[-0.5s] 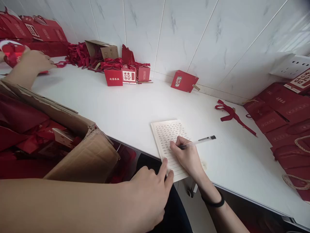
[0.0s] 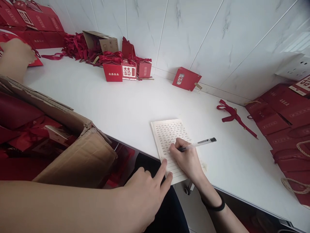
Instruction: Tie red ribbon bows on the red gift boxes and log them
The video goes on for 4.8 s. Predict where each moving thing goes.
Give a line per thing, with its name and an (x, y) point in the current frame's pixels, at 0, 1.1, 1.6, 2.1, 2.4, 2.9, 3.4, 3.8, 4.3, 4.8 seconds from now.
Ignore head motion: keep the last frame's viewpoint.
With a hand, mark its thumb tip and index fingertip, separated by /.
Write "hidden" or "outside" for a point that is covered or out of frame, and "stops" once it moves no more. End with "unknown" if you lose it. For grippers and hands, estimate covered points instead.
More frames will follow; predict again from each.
clear pen with black grip: (195, 145) (190, 141) (169, 126) stops
left hand: (147, 212)/(171, 174) (159, 177)/(162, 164) (211, 205)/(210, 176) outside (235, 188)/(227, 191) (227, 178)/(223, 181) (228, 219)/outside (224, 212)/(236, 210) (224, 212)/(234, 217) (229, 223)/outside
right hand: (173, 146)/(182, 152) (177, 124)/(178, 128) (172, 122)/(165, 121) (172, 117)/(167, 115) (174, 117)/(169, 114) stops

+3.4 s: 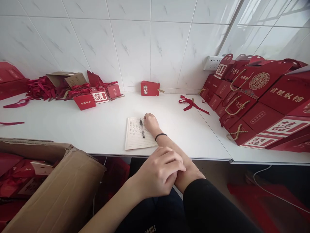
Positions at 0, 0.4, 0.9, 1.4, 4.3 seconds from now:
left hand: (176, 167)/(185, 172) (175, 166)/(181, 162) (175, 166)/(181, 166) (177, 170)/(186, 177) unknown

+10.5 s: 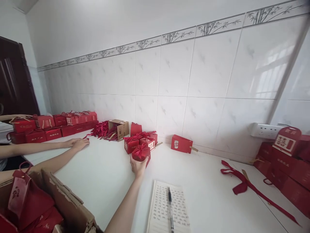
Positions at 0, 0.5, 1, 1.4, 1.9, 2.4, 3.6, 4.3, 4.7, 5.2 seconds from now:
red gift box with gold text and ribbon bow: (141, 155) (156, 162) (182, 173) (190, 171) (193, 171) (194, 172) (196, 173) (198, 176) (198, 177) (196, 174)

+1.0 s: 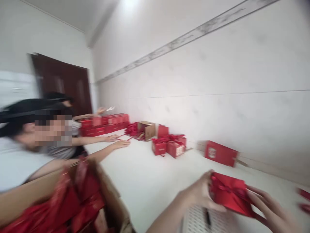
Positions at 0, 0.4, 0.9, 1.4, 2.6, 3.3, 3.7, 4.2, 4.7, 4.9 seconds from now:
red gift box with gold text and ribbon bow: (231, 193) (243, 193) (250, 193) (251, 196) (255, 198) (260, 205) (260, 205) (255, 200) (256, 202) (255, 199)
left hand: (232, 217)/(221, 173) (230, 200)/(226, 180) (229, 189)/(223, 190) (228, 188)/(221, 191) (234, 203)/(231, 185) (245, 212)/(235, 193) (247, 201)/(237, 196) (235, 189)/(228, 195) (233, 188)/(226, 194) (234, 188)/(226, 194)

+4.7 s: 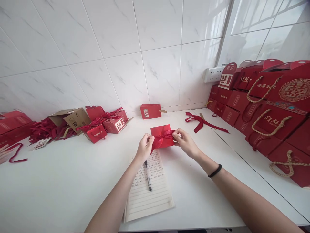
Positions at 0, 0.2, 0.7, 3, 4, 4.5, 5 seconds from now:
clear pen with black grip: (148, 175) (148, 175) (148, 175) hidden hidden hidden (181, 158)
left hand: (154, 135)/(152, 142) (154, 135)/(151, 142) (154, 138)/(150, 127) unknown

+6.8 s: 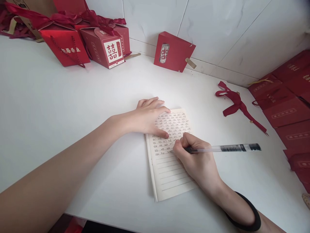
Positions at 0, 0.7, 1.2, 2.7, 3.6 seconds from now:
clear pen with black grip: (217, 149) (229, 147) (230, 138) (184, 126) (214, 118)
lined paper notepad: (172, 155) (172, 155) (179, 158) (172, 147) (172, 147)
red gift box with white double-happiness label: (105, 47) (105, 47) (105, 47) (108, 48) (162, 72)
left hand: (168, 136)/(170, 114) (170, 137)/(170, 114) (167, 130)/(168, 113) (115, 59)/(85, 39) (144, 68)/(161, 84)
right hand: (178, 143)/(190, 154) (184, 138)/(198, 151) (197, 115)/(198, 121) (185, 116)/(182, 109) (220, 115)/(211, 106)

